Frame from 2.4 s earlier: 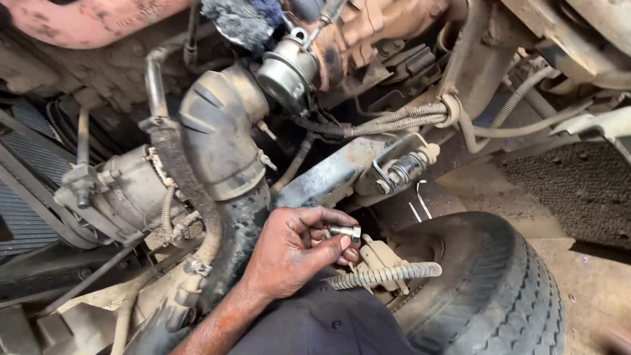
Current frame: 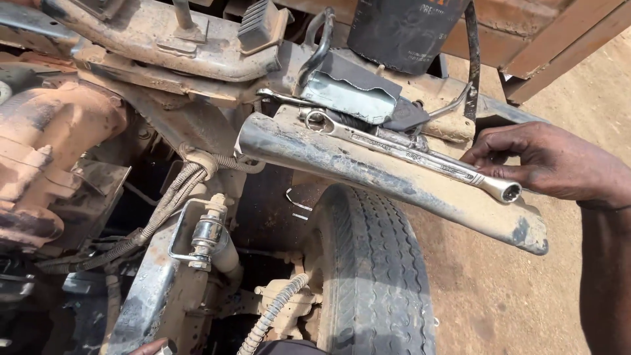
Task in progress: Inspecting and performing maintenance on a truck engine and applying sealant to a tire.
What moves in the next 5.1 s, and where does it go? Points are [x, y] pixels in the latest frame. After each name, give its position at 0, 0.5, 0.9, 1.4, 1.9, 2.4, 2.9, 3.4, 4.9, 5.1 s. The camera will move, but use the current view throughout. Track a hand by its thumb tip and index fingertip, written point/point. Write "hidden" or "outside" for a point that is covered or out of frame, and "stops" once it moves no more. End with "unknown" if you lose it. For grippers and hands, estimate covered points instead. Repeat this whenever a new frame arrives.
steel banjo bolt: hidden [149, 339] [137, 315] [151, 298] [152, 294] [149, 296] [158, 293] [160, 288] [143, 296] [145, 299]
long metal-handled screwdriver: hidden hidden hidden [220, 184] [123, 207] [112, 220] [114, 227] [129, 218] [131, 210] [124, 207]

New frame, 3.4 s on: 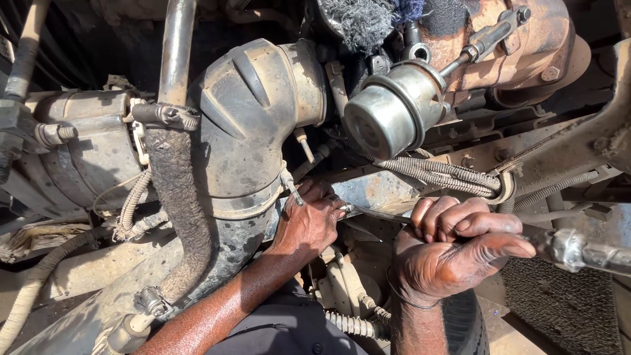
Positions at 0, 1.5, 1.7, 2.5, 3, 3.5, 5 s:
steel banjo bolt: [344, 209] [340, 207] [339, 212] [340, 211] [393, 295] [390, 350] outside
long metal-handled screwdriver: [513, 239] [572, 277] [567, 262] [545, 257] [469, 338] outside outside
metal sealing washer: hidden hidden hidden hidden [397, 296] [393, 351] outside
left hand: [331, 212]/[340, 203] [339, 216]/[334, 205] [337, 218]/[335, 208] [339, 217]/[335, 206] [383, 294]/[386, 289] [382, 345]/[381, 338] outside
right hand: [506, 242]/[454, 226] [533, 255]/[473, 239] [535, 243]/[472, 226] [510, 237]/[463, 225] [399, 317]/[403, 280] outside/[401, 333] outside

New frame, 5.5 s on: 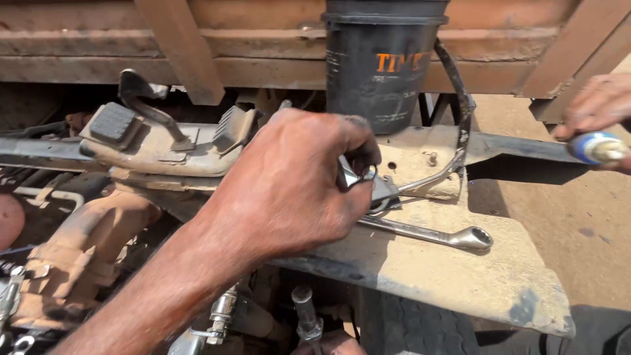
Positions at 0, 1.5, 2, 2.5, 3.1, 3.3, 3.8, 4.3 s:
long metal-handled screwdriver: [311, 330] [248, 326] [137, 318] stops
blue-grey rag with trailing thread: outside outside outside outside outside outside [202, 302] outside
left hand: [353, 187]/[358, 163] outside outside outside outside outside outside outside
right hand: [500, 242]/[479, 225] [447, 276]/[425, 248] unknown

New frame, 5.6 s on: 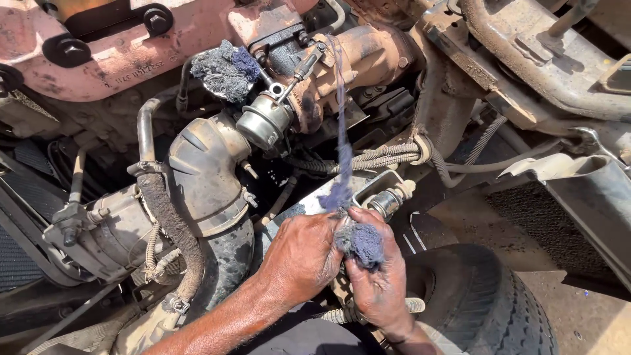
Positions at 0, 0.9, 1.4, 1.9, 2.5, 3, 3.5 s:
steel banjo bolt: hidden hidden [348, 241] [337, 236] [273, 272] [332, 317] [307, 313]
blue-grey rag with trailing thread: [360, 242] [342, 256] [541, 254] [420, 187] [365, 182] stops
left hand: [345, 231]/[334, 244] [353, 260]/[333, 243] [350, 263]/[333, 241] [339, 256]/[327, 242] [273, 260]/[286, 270] [323, 316]/[343, 300] [304, 316]/[321, 311]
right hand: [352, 255]/[356, 212] [347, 229]/[334, 209] [574, 276]/[572, 217] [406, 197]/[425, 164] [402, 320]/[417, 299] outside outside

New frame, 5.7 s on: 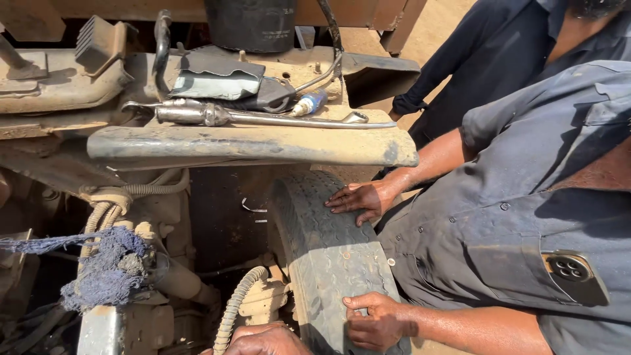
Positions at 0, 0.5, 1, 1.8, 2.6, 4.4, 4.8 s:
small blue sealant bottle: [311, 103] [311, 103] [311, 103] outside outside outside outside
white bottle cap: [298, 110] [298, 110] [298, 110] [252, 351] outside outside [321, 276]
right hand: [349, 298]/[360, 311] [338, 310]/[338, 325] [321, 109]/[301, 89] outside/[231, 346] outside outside/[240, 354] [312, 292]/[311, 274]

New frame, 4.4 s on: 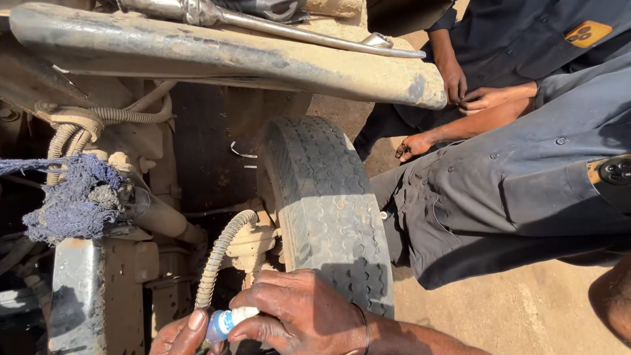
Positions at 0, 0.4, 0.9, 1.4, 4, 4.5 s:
small blue sealant bottle: [221, 324] [196, 340] [196, 344] [192, 337] hidden [198, 319]
white bottle cap: [246, 315] [315, 228] [354, 225] hidden [361, 220] [361, 220]
left hand: [197, 311]/[217, 325] [168, 320]/[199, 348] [163, 326]/[198, 344] [155, 328]/[192, 345] unknown
right hand: [248, 336]/[231, 304] [308, 244]/[308, 226] [351, 218]/[356, 209] [342, 209]/[346, 209] [264, 262]/[255, 261] [244, 285]/[229, 270]

